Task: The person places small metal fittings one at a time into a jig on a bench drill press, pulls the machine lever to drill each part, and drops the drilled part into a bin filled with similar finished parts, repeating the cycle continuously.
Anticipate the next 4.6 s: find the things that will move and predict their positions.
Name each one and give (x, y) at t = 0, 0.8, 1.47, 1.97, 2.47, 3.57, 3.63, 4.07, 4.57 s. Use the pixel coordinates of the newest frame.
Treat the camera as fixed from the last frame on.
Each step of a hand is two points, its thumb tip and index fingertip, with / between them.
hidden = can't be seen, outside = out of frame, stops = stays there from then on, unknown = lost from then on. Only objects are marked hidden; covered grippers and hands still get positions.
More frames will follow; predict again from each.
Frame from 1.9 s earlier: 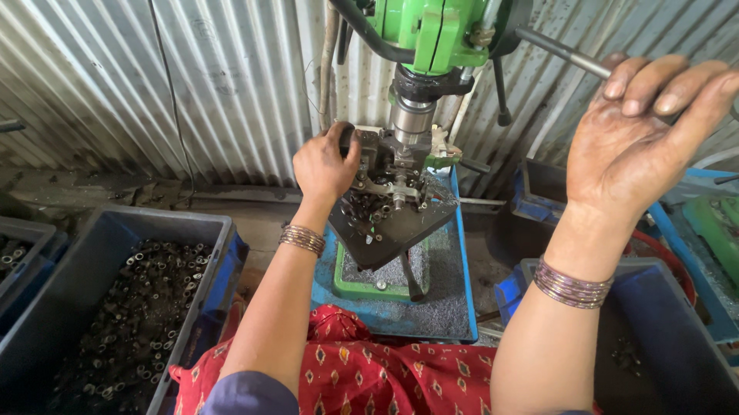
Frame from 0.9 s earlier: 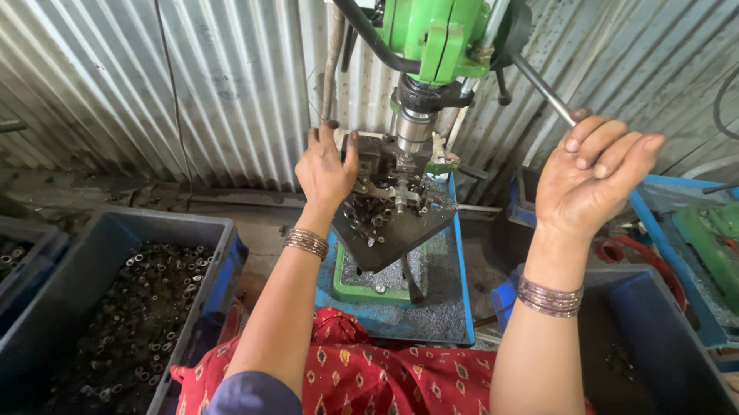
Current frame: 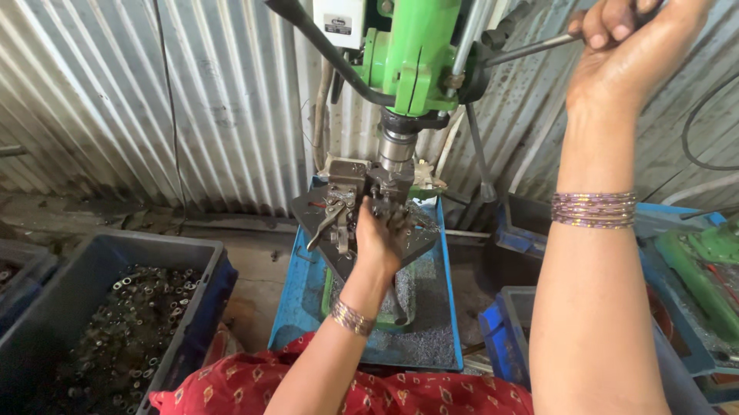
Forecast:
drill press feed lever: (540, 45) (536, 35) hidden hidden (540, 8) (510, 23) (508, 24) (512, 26) (515, 30)
small metal fitting: (382, 205) (410, 205) hidden hidden hidden hidden hidden hidden hidden
small metal fitting: hidden hidden hidden hidden hidden (370, 188) (364, 183) (357, 177) hidden
left hand: (365, 198)/(387, 200) (415, 216)/(414, 211) (458, 314)/(463, 305) (448, 315)/(451, 304) (437, 314)/(439, 315) (379, 181)/(375, 178) (372, 175)/(365, 174) (362, 172)/(352, 175) (367, 192)/(350, 176)
right hand: outside/(640, 25) outside unknown

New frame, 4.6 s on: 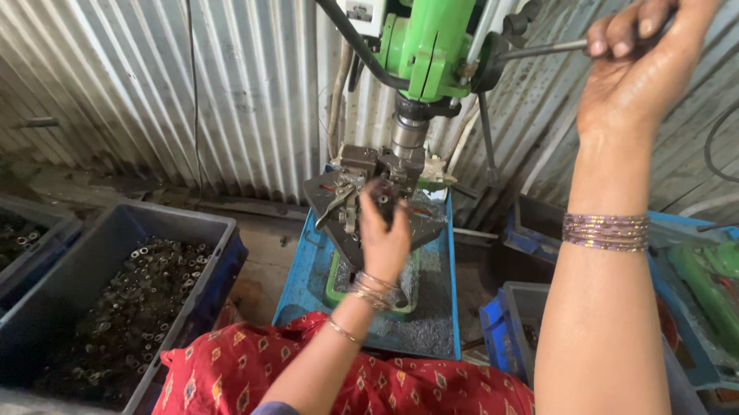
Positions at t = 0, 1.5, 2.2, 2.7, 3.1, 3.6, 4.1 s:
drill press feed lever: (559, 47) (578, 95) (579, 100) (580, 101) (582, 102) (574, 108) (559, 110)
metal toggle clamp: (344, 201) (372, 210) (371, 212) (371, 211) (373, 210) (373, 208) (375, 204)
left hand: (397, 201)/(382, 186) (352, 152)/(346, 156) (351, 155)/(344, 157) (351, 155)/(344, 155) (352, 154)/(346, 154) (354, 154)/(346, 153) (353, 153)/(338, 156)
right hand: outside/(657, 34) (708, 113)/(655, 155) (712, 126)/(651, 166) (717, 135)/(651, 175) (722, 141)/(654, 179) (714, 148)/(644, 183) (680, 155)/(625, 185)

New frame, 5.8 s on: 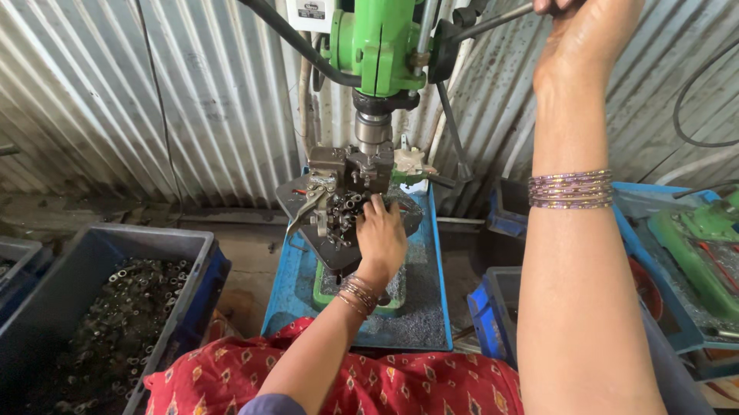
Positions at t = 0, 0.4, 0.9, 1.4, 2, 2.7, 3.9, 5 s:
drill press feed lever: hidden hidden (524, 17) (531, 16) (548, 23) (544, 67) (544, 78) (547, 90)
metal toggle clamp: (316, 202) (316, 202) (316, 202) (316, 202) (348, 202) (353, 205) (359, 206) (361, 207)
left hand: (398, 219)/(390, 206) (399, 224)/(401, 208) (376, 196)/(367, 190) (387, 198)/(376, 187) (340, 147)/(334, 145) (343, 149)/(337, 154) (343, 155)/(334, 154) (346, 159)/(335, 154)

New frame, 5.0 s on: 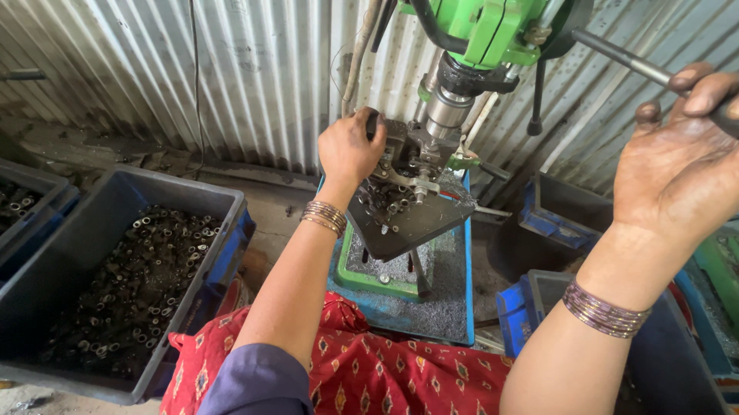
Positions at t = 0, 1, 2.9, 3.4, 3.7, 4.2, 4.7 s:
drill press feed lever: (640, 66) (630, 78) hidden hidden hidden outside outside
metal toggle clamp: (393, 175) (391, 176) (350, 175) (350, 175) (350, 175) (350, 175) (355, 166)
small metal fitting: (382, 228) (382, 228) (382, 228) (356, 225) (402, 233) (391, 168) hidden
left hand: (382, 122)/(370, 115) (382, 124)/(370, 117) (498, 278)/(502, 251) (355, 222)/(342, 202) (412, 232)/(400, 218) (399, 162)/(385, 155) (364, 165)/(363, 146)

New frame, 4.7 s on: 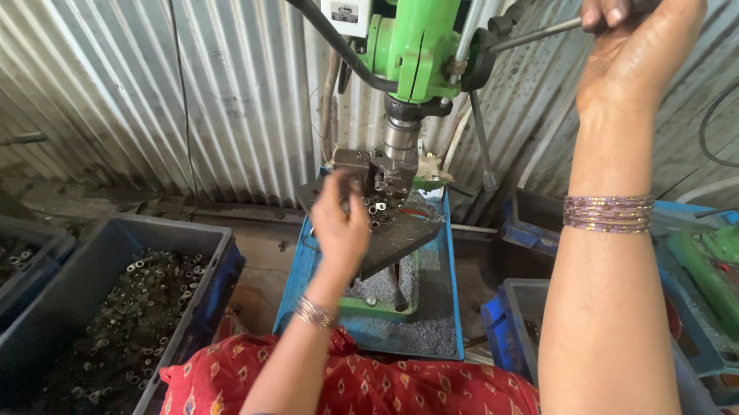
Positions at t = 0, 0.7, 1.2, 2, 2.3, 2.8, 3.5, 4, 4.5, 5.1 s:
drill press feed lever: (550, 31) (557, 77) (557, 84) (559, 89) (560, 90) (563, 94) (569, 99) (565, 111) (561, 105) (592, 31)
metal toggle clamp: (343, 194) (364, 203) (364, 204) (366, 205) (367, 205) (369, 204) (371, 205) (373, 207) (375, 205) (346, 208)
left hand: (351, 193)/(350, 175) (358, 154)/(346, 153) (353, 155)/(343, 151) (352, 155)/(343, 150) (353, 156)/(345, 151) (355, 155)/(347, 150) (358, 154)/(348, 148) (358, 157)/(351, 152) (358, 159)/(344, 149) (386, 190)/(407, 182)
right hand: outside (688, 79)/(636, 116) (679, 102)/(627, 134) (672, 119)/(623, 148) (669, 123)/(621, 151) (672, 129)/(626, 155) (674, 146)/(626, 166) (675, 157)/(627, 174) (677, 146)/(632, 165) outside/(700, 9)

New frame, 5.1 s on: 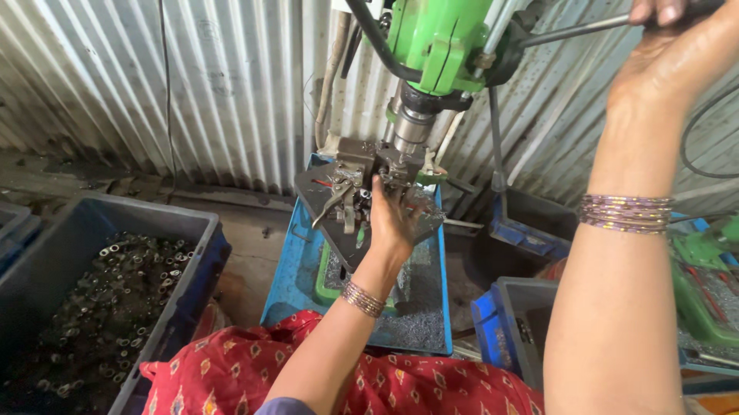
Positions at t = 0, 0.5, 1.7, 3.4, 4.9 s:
drill press feed lever: (589, 28) (568, 26) hidden (544, 50) (576, 79)
metal toggle clamp: (343, 196) (343, 196) (343, 196) (359, 195) (362, 193)
left hand: (375, 179)/(395, 172) (461, 260)/(450, 230) (389, 203)/(391, 200) (356, 145)/(343, 144) (356, 140)/(350, 139)
right hand: outside/(693, 13) outside/(660, 18) unknown

